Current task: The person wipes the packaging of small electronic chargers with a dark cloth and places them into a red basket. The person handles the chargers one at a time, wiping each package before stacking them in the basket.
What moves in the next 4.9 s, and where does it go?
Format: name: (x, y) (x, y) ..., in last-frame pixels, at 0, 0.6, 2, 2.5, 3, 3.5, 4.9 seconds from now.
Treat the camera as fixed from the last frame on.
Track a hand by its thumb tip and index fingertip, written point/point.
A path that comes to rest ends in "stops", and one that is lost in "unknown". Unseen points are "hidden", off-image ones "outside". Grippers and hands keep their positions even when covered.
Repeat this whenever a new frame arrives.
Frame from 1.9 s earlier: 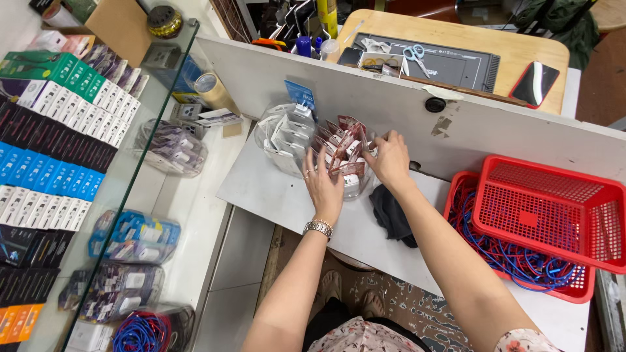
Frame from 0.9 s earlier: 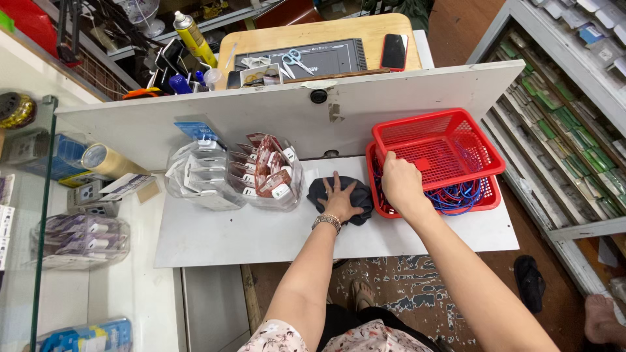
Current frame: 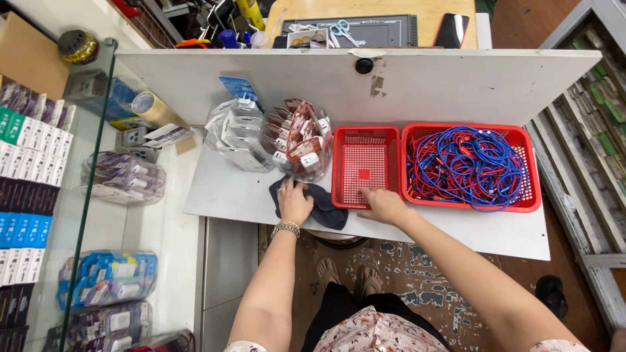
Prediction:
red 20W charger package: hidden hidden (340, 109) (365, 167) (381, 159) stops
orange charger package: hidden hidden hidden hidden (290, 124) (314, 114) hidden
white-backed charger package: hidden hidden hidden hidden (306, 126) (349, 86) (364, 173)
left hand: (307, 197)/(303, 187) (292, 156)/(291, 139) (318, 86)/(313, 68) (308, 116)/(292, 108) (294, 136)/(289, 133) (313, 86)/(311, 84) (276, 127)/(276, 121)
right hand: (362, 214)/(364, 193) (302, 148)/(300, 141) (354, 110)/(356, 97) (359, 141)/(374, 124) (309, 113)/(307, 107) (363, 63)/(360, 62) (309, 136)/(312, 129)

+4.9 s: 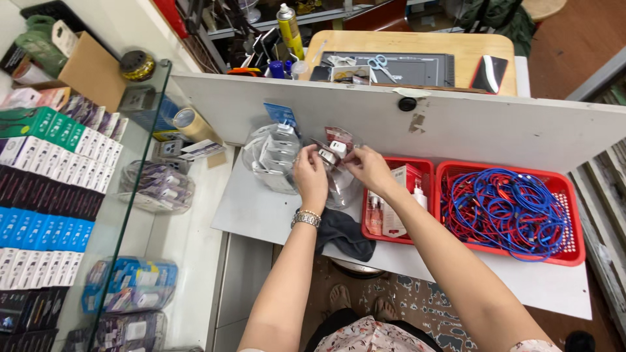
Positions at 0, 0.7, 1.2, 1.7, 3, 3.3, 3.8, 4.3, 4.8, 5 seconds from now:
red 20W charger package: (330, 158) (321, 173) (323, 158) (404, 153) (387, 202) stops
orange 30W charger package: hidden hidden hidden (430, 149) (434, 218) stops
red 20W charger package: hidden hidden hidden hidden hidden (329, 171) (356, 128) (421, 181) (423, 216) (423, 216)
orange 30W charger package: hidden hidden hidden hidden hidden hidden (335, 171) (340, 150) (403, 180) (427, 193)
left hand: (316, 155)/(316, 149) (300, 159)/(301, 156) (322, 150)/(309, 130) (411, 170)/(391, 117) (337, 148)/(332, 140) (315, 154)/(311, 146) (340, 200)/(336, 175) (331, 134)/(329, 135) (396, 148)/(390, 151) (417, 156)/(408, 152)
right hand: (346, 166)/(350, 159) (325, 158)/(328, 155) (331, 130)/(336, 134) (432, 106)/(436, 121) (361, 157)/(364, 147) (334, 170)/(337, 167) (381, 127)/(383, 128) (436, 150)/(440, 155) (434, 162)/(441, 154) (434, 176)/(427, 176)

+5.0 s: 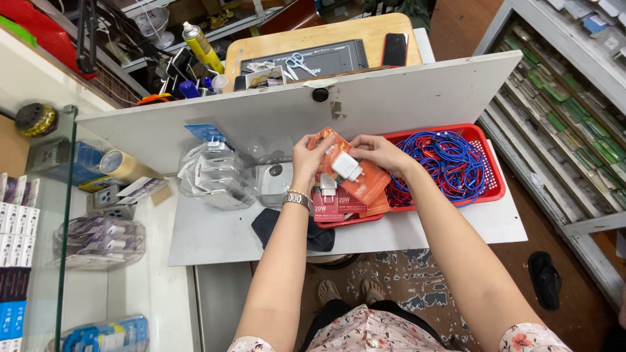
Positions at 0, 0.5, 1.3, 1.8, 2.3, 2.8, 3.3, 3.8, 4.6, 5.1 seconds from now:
dark grey cloth: (291, 232) (291, 232) (291, 232) (291, 232) (291, 232) (291, 232) (284, 224) (278, 244) (220, 308) (214, 263)
clear plastic jar: (274, 174) (274, 174) (274, 174) (279, 164) (285, 179) (258, 216) (198, 247) (193, 240) (203, 230) (213, 230)
red 20W charger package: (350, 193) (362, 172) (348, 171) stops
orange 30W charger package: (350, 168) (397, 155) (392, 154) stops
left hand: (332, 137)/(327, 136) (368, 180)/(367, 163) (305, 169)/(303, 161) (247, 192)/(240, 198) (268, 205)/(243, 191) (230, 260)/(211, 239) (187, 302)/(149, 294) (192, 287)/(165, 282) (185, 307)/(167, 285) (187, 309)/(173, 286)
right hand: (353, 151)/(349, 153) (407, 144)/(411, 141) (330, 148)/(334, 140) (306, 181)/(306, 162) (323, 185)/(316, 164) (285, 230)/(283, 212) (266, 245)/(268, 214) (276, 236)/(271, 229) (227, 333)/(200, 319) (193, 281)/(191, 242)

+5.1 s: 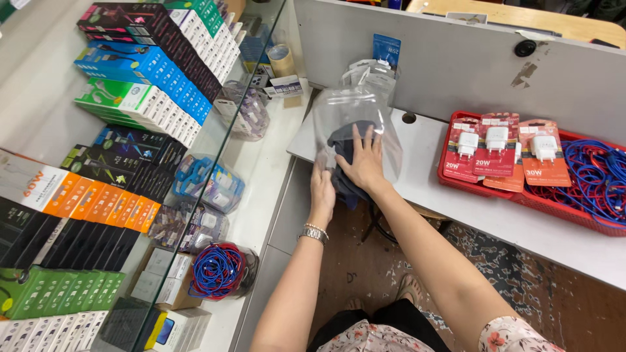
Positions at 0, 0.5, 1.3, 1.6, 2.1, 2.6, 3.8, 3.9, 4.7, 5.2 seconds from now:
dark grey cloth: (350, 156) (336, 167) (434, 181) (449, 174) (459, 162) (536, 169) (562, 174) (562, 168) (523, 151) (536, 135)
clear plastic jar: (356, 135) (361, 138) (391, 154) (422, 145) (425, 130) (431, 128) stops
red 20W charger package: (496, 144) (496, 144) (496, 144) (496, 144) (496, 144) (496, 144) (520, 152) (524, 138) (520, 127) (518, 130)
left hand: (326, 170)/(323, 149) (324, 178)/(320, 154) (366, 162)/(358, 151) (395, 143)/(390, 139) (399, 129)/(394, 127) (481, 129)/(478, 122) (538, 144)/(512, 139) (535, 136)/(528, 137) (524, 146)/(524, 129) (520, 144)/(523, 119)
right hand: (334, 156)/(356, 122) (332, 157)/(331, 131) (452, 169)/(456, 155) (461, 157)/(470, 151) (479, 144)/(480, 139) (588, 148)/(560, 145) (585, 151)/(581, 149) (560, 147)/(577, 136) (526, 126)/(538, 127) (547, 101)/(555, 102)

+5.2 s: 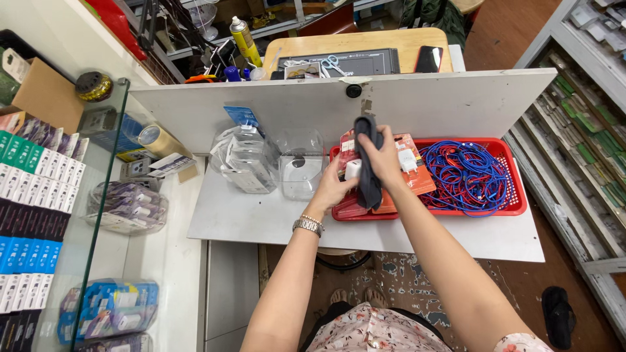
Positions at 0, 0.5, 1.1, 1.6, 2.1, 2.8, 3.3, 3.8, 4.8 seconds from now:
dark grey cloth: (368, 164) (352, 177) (312, 188) (311, 212) (346, 186) (372, 178) (375, 192) (370, 184) (336, 168)
red 20W charger package: (346, 198) (346, 198) (346, 198) (346, 198) (346, 198) (346, 198) (341, 175) (342, 170) (328, 174)
red 20W charger package: (351, 166) (301, 160) (263, 167) (233, 155) (301, 149) (310, 129) (301, 142) stops
left hand: (358, 178)/(353, 153) (298, 153)/(288, 141) (257, 161)/(244, 154) (239, 159)/(218, 149) (303, 155)/(294, 138) (319, 133)/(310, 119) (346, 176)/(332, 162) (340, 157)/(329, 151) (337, 168)/(332, 154)
right hand: (360, 136)/(370, 132) (345, 154)/(347, 150) (301, 181)/(307, 168) (298, 198)/(304, 190) (347, 151)/(345, 154) (390, 142)/(383, 141) (384, 160)/(383, 161) (358, 158)/(355, 158) (328, 155)/(332, 136)

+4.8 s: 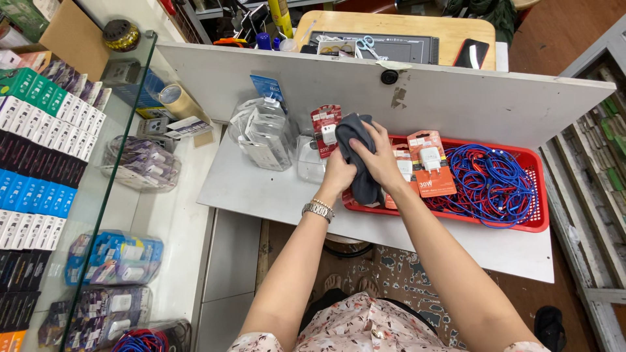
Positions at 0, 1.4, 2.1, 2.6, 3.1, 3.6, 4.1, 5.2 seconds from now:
dark grey cloth: (358, 156) (330, 175) (319, 199) (319, 199) (319, 199) (323, 199) (404, 154) (441, 135)
red 20W charger package: (349, 161) (280, 158) (280, 145) (314, 130) (309, 132) stops
red 20W charger package: (328, 130) (328, 130) (328, 130) (328, 130) (321, 116) (330, 127) stops
orange 30W charger package: (430, 163) (430, 163) (430, 163) (430, 163) (430, 163) (430, 163) (430, 163) (402, 130)
left hand: (360, 157)/(356, 141) (262, 144)/(258, 138) (276, 145)/(255, 130) (297, 124)/(285, 111) (278, 142)/(280, 145) (310, 184)/(299, 179) (367, 142)/(366, 139) (402, 135)/(411, 130)
right hand: (353, 142)/(361, 122) (323, 162)/(331, 146) (314, 153)/(318, 154) (321, 112)/(326, 112) (311, 108)/(317, 96) (336, 157)/(335, 155) (407, 140)/(414, 133) (430, 154)/(451, 116)

